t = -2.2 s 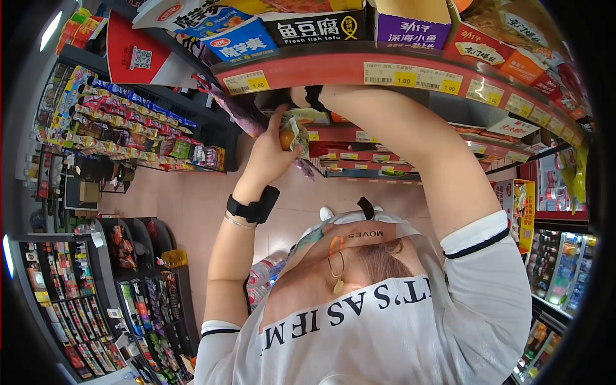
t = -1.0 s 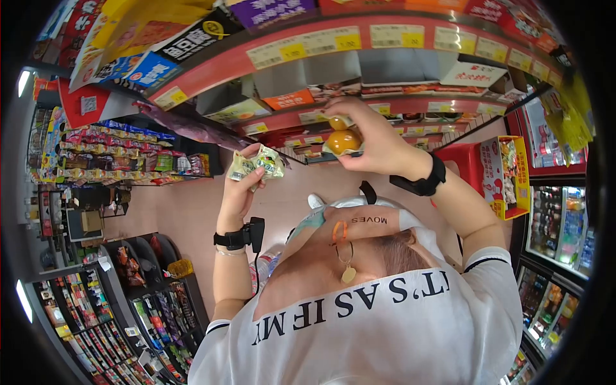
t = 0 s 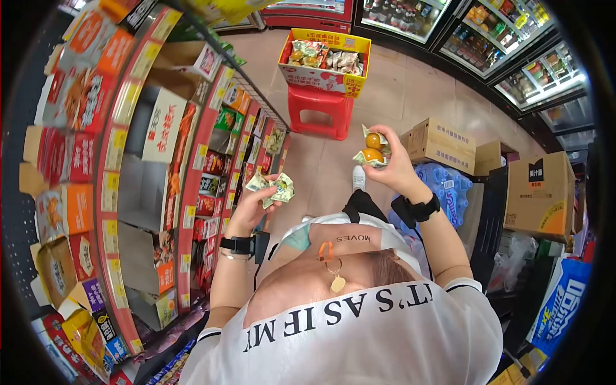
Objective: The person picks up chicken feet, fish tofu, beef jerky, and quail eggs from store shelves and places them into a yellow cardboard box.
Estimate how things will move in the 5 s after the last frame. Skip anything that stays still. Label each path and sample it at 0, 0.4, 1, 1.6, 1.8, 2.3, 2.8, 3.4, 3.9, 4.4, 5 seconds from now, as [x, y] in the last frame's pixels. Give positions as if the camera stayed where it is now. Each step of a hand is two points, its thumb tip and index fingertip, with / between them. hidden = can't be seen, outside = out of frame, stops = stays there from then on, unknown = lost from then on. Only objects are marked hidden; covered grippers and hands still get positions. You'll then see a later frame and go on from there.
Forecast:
green-wrapped egg snack packets: [270, 187] [317, 113] [297, 54] [279, 55] [282, 50] [294, 43] [295, 51] [296, 48] hidden hidden hidden
green-wrapped egg snack packets: [372, 148] [418, 84] [368, 51] [325, 53] [311, 43] [306, 46] [303, 48] [303, 48] hidden hidden hidden
left hand: [274, 187]/[278, 177] [316, 114]/[316, 112] [298, 56]/[298, 59] [280, 59]/[281, 62] [284, 55]/[284, 58] [298, 46]/[293, 50] [302, 60]/[284, 59] [309, 68]/[294, 68] [334, 177]/[328, 182] [369, 268]/[364, 270] [348, 301]/[346, 300]
right hand: [368, 165]/[373, 132] [416, 95]/[417, 71] [365, 55]/[368, 45] [318, 41]/[322, 50] [308, 38]/[318, 39] [304, 43]/[313, 44] [317, 47]/[318, 49] [341, 35]/[339, 39] [347, 37]/[345, 41] [293, 148]/[291, 152] [216, 288]/[211, 290]

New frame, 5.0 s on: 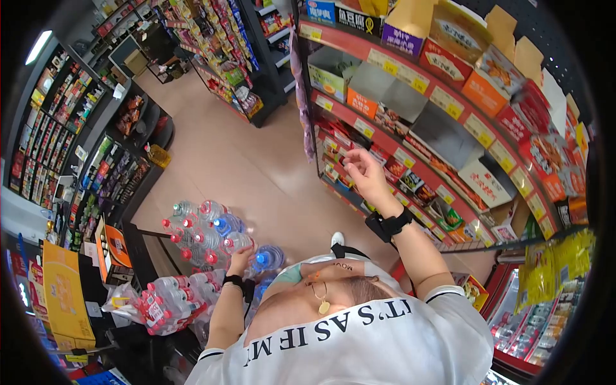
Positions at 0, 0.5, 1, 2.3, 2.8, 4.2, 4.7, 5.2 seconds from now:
single green egg snack packet: hidden hidden hidden hidden hidden hidden [309, 74] [370, 233]
left hand: [251, 250]/[251, 247] [294, 116]/[294, 105] [317, 88]/[326, 66] [311, 98]/[323, 70] [310, 97]/[324, 70] [313, 96]/[325, 74] [298, 116]/[318, 108] [343, 234]/[357, 235]
right hand: [349, 166]/[347, 158] [331, 83]/[329, 65] [341, 88]/[338, 73] [333, 59]/[338, 58] [320, 59]/[326, 59] [325, 48]/[331, 40] [299, 81]/[313, 69] [355, 235]/[377, 221]

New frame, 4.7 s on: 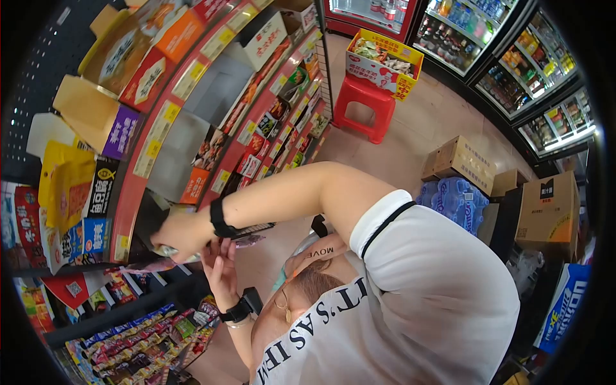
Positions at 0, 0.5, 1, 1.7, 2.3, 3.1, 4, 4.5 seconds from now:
single green egg snack packet: hidden [337, 187] [399, 98] [368, 40] [363, 54] [364, 38] [363, 42] [360, 42]
single green egg snack packet: [168, 250] [334, 155] [456, 100] [424, 52] [382, 45] stops
left hand: [220, 258]/[206, 236] [344, 183]/[340, 168] [404, 93]/[402, 93] [373, 37]/[370, 39] [369, 50]/[362, 52] [370, 46]/[368, 38] [374, 50]/[368, 40] [378, 43]/[374, 34]
right hand: [178, 261]/[162, 246] [346, 168]/[325, 148] [454, 108]/[452, 96] [421, 55]/[423, 53] [381, 47]/[383, 49] [389, 54]/[387, 55] [410, 56]/[409, 58] [409, 61]/[408, 60]

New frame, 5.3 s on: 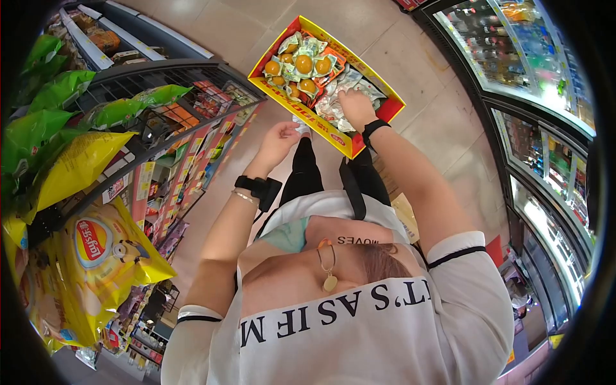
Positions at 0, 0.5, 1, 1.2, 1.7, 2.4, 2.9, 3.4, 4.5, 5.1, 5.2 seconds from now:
stack of white chicken feet packets: [342, 99] [342, 98] [289, 110] [267, 109] [251, 113] [268, 113] [263, 230] [222, 296] [113, 282] [106, 264] [110, 250]
left hand: [298, 137]/[299, 127] [323, 102]/[333, 113] [284, 112]/[298, 102] [263, 112]/[271, 99] [250, 115]/[256, 104] [256, 124]/[277, 103] [256, 234]/[273, 212] [221, 296]/[222, 279] [105, 283]/[103, 273] [100, 266]/[90, 262] [105, 256]/[95, 250]
right hand: [347, 103]/[345, 97] [359, 122]/[354, 110] [337, 135]/[321, 115] [347, 103]/[350, 96] [342, 93]/[351, 99] [292, 122]/[289, 114] [287, 240]/[278, 209] [248, 305]/[229, 278] [117, 284]/[99, 267] [102, 257]/[95, 247] [103, 241]/[92, 226]

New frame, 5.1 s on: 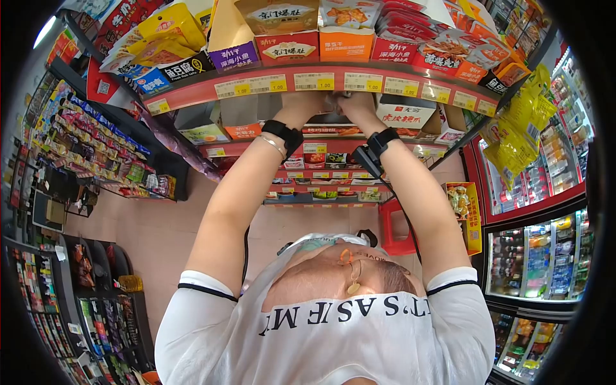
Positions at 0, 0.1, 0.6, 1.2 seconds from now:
left hand: [329, 91]/[323, 74] [328, 100]/[325, 84] [330, 104]/[326, 86] [323, 140]/[329, 129]
right hand: [334, 95]/[340, 88] [332, 99]/[346, 86] [328, 110]/[353, 88] [355, 153]/[361, 128]

